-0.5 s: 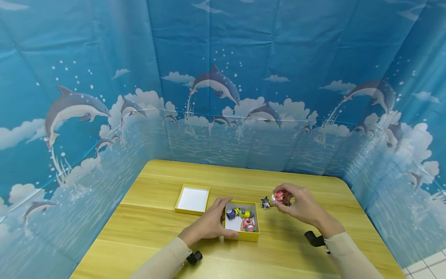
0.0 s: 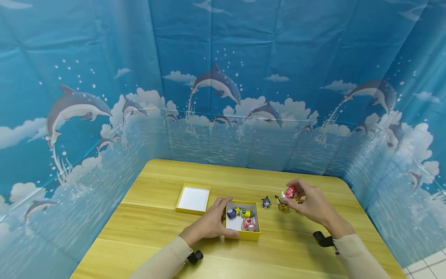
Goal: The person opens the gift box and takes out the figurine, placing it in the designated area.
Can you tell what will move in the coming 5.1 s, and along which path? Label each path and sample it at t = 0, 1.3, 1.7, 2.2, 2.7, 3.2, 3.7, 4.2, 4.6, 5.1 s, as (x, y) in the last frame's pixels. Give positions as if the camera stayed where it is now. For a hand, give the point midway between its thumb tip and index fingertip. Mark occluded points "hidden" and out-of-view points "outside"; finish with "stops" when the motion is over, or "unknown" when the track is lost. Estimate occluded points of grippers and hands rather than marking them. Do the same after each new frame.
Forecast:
pink and white bear figurine: (289, 193) (314, 188) (319, 189) (323, 191) (323, 197) (320, 202) (320, 204) stops
right hand: (292, 194) (318, 186) (323, 187) (326, 189) (327, 195) (324, 201) (323, 202) stops

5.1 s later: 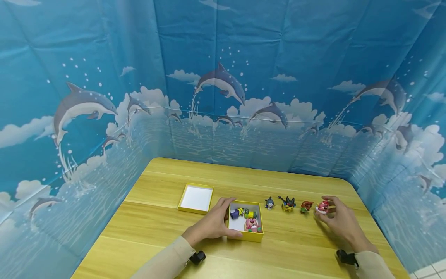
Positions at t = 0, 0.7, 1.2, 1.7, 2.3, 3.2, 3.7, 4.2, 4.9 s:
right hand: (325, 205) (326, 205) (324, 205) (310, 205) (289, 209) (260, 226) stops

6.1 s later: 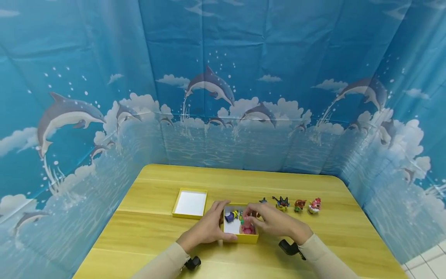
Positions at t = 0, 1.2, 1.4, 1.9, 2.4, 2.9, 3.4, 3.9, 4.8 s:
small pink and green figurine: (245, 219) (246, 218) (247, 217) (249, 216) (254, 214) (259, 213) (265, 211) (266, 208) (267, 215)
right hand: (251, 219) (250, 216) (251, 216) (253, 217) (257, 217) (262, 216) (268, 211) (271, 209) (271, 217)

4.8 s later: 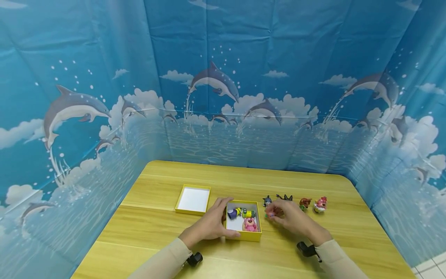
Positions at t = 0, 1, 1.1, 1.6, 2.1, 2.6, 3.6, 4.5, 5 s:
right hand: (275, 216) (274, 216) (274, 216) (274, 218) (273, 215) (270, 209) (254, 212) (243, 216) (241, 220)

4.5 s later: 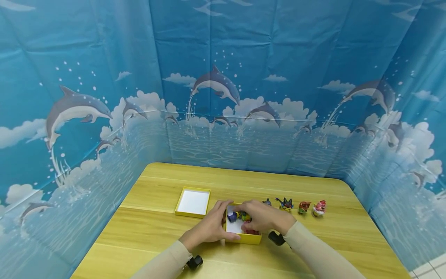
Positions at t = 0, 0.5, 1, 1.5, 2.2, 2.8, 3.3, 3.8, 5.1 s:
purple and yellow minion figurine: (233, 217) (233, 217) (232, 220) (233, 221) (233, 220) (234, 219) (235, 217) (239, 216) (249, 211)
right hand: (243, 219) (241, 222) (239, 223) (241, 223) (243, 220) (243, 219) (245, 217) (248, 215) (258, 212)

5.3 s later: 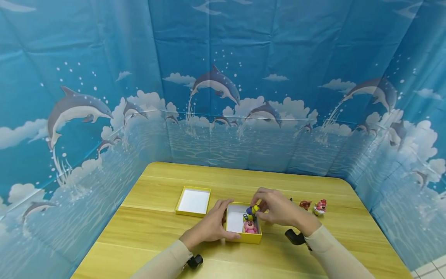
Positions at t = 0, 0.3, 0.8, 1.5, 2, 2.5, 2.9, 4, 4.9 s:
purple and yellow minion figurine: (252, 209) (256, 209) (262, 208) (271, 207) (277, 209) (282, 211) (284, 214) (288, 219) (288, 220)
right hand: (260, 211) (263, 209) (269, 209) (278, 209) (283, 210) (288, 211) (290, 214) (293, 219) (294, 221)

